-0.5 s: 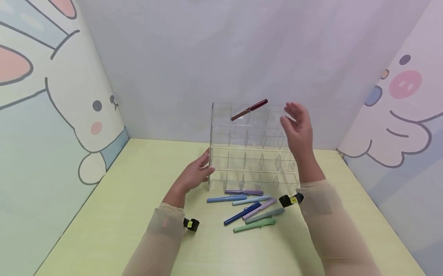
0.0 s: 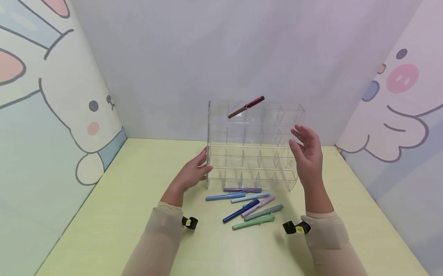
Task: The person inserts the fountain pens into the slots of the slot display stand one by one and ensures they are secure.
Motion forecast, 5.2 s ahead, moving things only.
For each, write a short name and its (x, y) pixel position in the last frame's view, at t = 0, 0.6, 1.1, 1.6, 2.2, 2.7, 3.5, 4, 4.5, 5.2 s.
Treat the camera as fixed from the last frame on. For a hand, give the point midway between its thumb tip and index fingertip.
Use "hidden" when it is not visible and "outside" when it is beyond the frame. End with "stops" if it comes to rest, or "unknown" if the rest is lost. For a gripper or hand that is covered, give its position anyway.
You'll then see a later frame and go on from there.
pale lilac fountain pen: (258, 206) (258, 206) (258, 206) (256, 209) (254, 201) (259, 194) (263, 184) (274, 156) (289, 142) (297, 132)
right hand: (299, 135) (270, 182) (269, 200) (270, 206) (272, 198) (269, 188) (263, 176) (287, 150) (309, 142) (320, 135)

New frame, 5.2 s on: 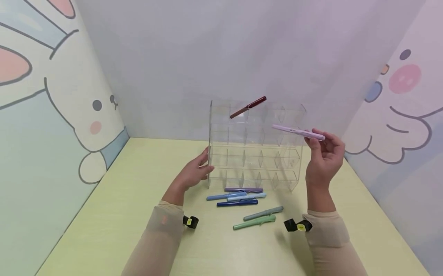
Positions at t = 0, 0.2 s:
right hand: (322, 135) (324, 124)

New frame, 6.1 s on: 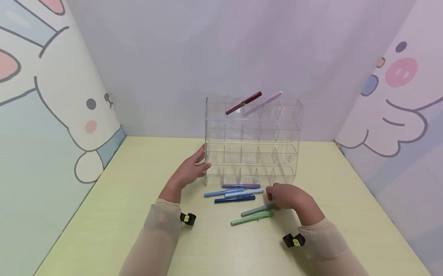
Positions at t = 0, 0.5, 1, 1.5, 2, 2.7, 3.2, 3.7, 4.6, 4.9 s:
gray-green fountain pen: (261, 209) (260, 206) (267, 196) (268, 189) (258, 188) (273, 164) (286, 153) (300, 126) (296, 96) (287, 101)
right hand: (275, 209) (276, 206) (281, 194) (278, 186) (261, 181) (287, 153) (306, 143) (324, 112) (321, 79) (310, 86)

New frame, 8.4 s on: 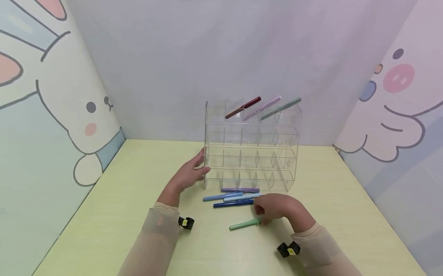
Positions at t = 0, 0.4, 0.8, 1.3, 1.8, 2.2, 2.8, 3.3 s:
mint green fountain pen: (250, 223) (250, 221) (252, 210) (258, 190) (268, 173) (271, 161) (269, 121) (262, 120)
right hand: (262, 224) (264, 221) (262, 209) (265, 184) (278, 164) (286, 147) (288, 110) (279, 109)

